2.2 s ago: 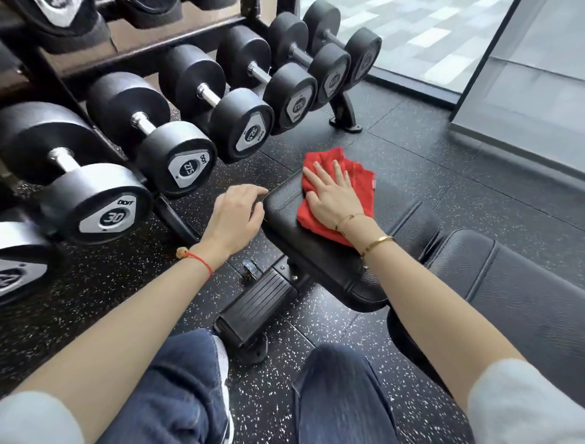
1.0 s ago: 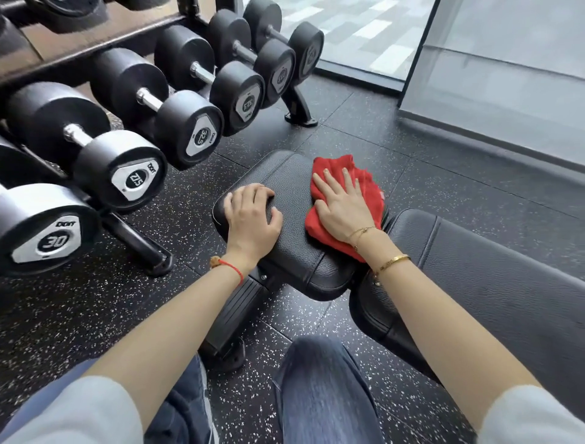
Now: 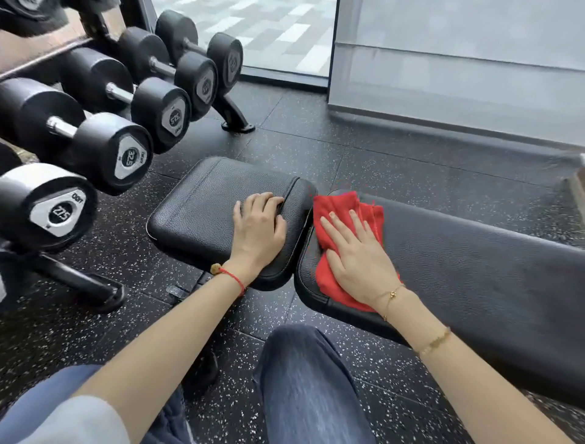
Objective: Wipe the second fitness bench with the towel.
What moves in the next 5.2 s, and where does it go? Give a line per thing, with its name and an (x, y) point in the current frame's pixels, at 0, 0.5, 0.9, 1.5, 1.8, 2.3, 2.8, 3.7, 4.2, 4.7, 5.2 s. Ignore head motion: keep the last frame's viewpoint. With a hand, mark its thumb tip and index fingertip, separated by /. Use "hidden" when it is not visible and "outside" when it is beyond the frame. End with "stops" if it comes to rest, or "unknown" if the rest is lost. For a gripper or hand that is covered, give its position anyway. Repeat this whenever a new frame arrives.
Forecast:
red towel: (350, 249) (365, 234) (415, 233) (414, 239) (381, 251) (454, 251) (512, 286) (492, 274) (544, 305) outside (558, 324)
left hand: (278, 217)/(279, 199) (280, 218)/(279, 200) (280, 219)/(278, 199) (279, 219)/(278, 200) (279, 218)/(278, 200) (365, 248)/(366, 228) (366, 250)/(366, 229) (366, 250)/(366, 229) (411, 260)/(413, 241) (432, 271)/(433, 250) (432, 274)/(433, 252)
right hand: (330, 250)/(325, 217) (340, 233)/(342, 201) (392, 228)/(399, 199) (388, 232)/(394, 203) (351, 247)/(353, 214) (427, 238)/(432, 210) (480, 271)/(489, 240) (459, 259)/(465, 229) (512, 286)/(521, 254) outside (523, 305)/(526, 269)

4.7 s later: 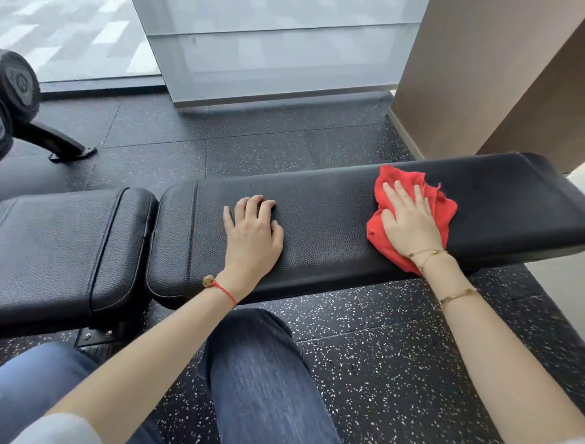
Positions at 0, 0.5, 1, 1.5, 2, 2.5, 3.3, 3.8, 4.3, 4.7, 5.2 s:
red towel: (409, 217) (369, 223) (381, 193) (440, 219) (358, 199) (357, 194) (304, 197) (300, 228) (287, 217) (348, 220) (359, 227)
left hand: (273, 224)/(270, 205) (274, 226)/(271, 207) (274, 225)/(270, 207) (274, 223)/(270, 206) (273, 225)/(270, 206) (262, 221)/(261, 203) (215, 223)/(213, 205) (214, 223)/(213, 205) (215, 224)/(213, 205) (214, 223)/(213, 206) (285, 210)/(287, 193)
right hand: (389, 211)/(388, 183) (344, 220)/(338, 191) (357, 186)/(357, 163) (417, 209)/(419, 183) (332, 197)/(328, 171) (332, 186)/(331, 161) (276, 194)/(272, 167) (276, 232)/(263, 201) (259, 219)/(250, 189) (324, 215)/(318, 185) (334, 224)/(328, 193)

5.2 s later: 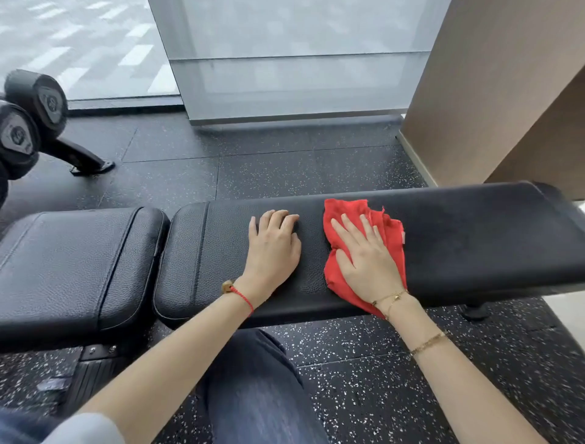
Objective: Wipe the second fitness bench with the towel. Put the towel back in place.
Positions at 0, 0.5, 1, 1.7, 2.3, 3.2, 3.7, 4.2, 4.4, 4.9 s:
red towel: (365, 255) (408, 223) (433, 238) (267, 231) (240, 238) (227, 238) (170, 237) outside hidden hidden
left hand: (292, 235)/(294, 218) (303, 236)/(301, 219) (303, 235)/(302, 218) (214, 246)/(214, 228) (189, 257)/(187, 241) (186, 258)/(184, 241) (110, 253)/(110, 242) outside unknown
right hand: (339, 250)/(334, 220) (383, 211)/(386, 188) (409, 224)/(413, 200) (239, 237)/(229, 208) (241, 229)/(275, 200) (228, 237)/(241, 214) (166, 232)/(178, 205) outside unknown

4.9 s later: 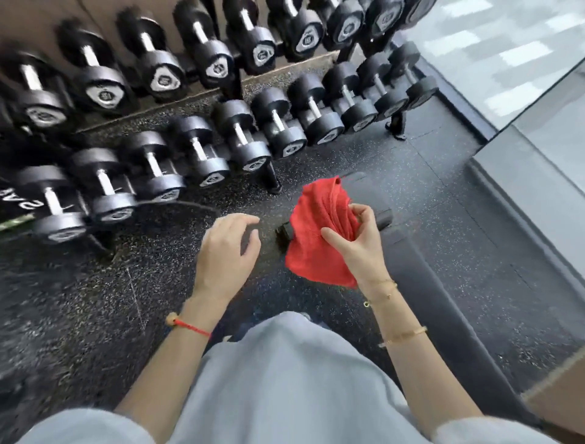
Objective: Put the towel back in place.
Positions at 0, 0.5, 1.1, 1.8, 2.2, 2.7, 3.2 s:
red towel: (322, 233) (114, 349) outside outside outside outside outside
left hand: (252, 234)/(256, 223) (2, 409)/(4, 389) outside outside outside outside outside
right hand: (321, 233)/(343, 213) (109, 350)/(127, 313) outside outside outside outside outside

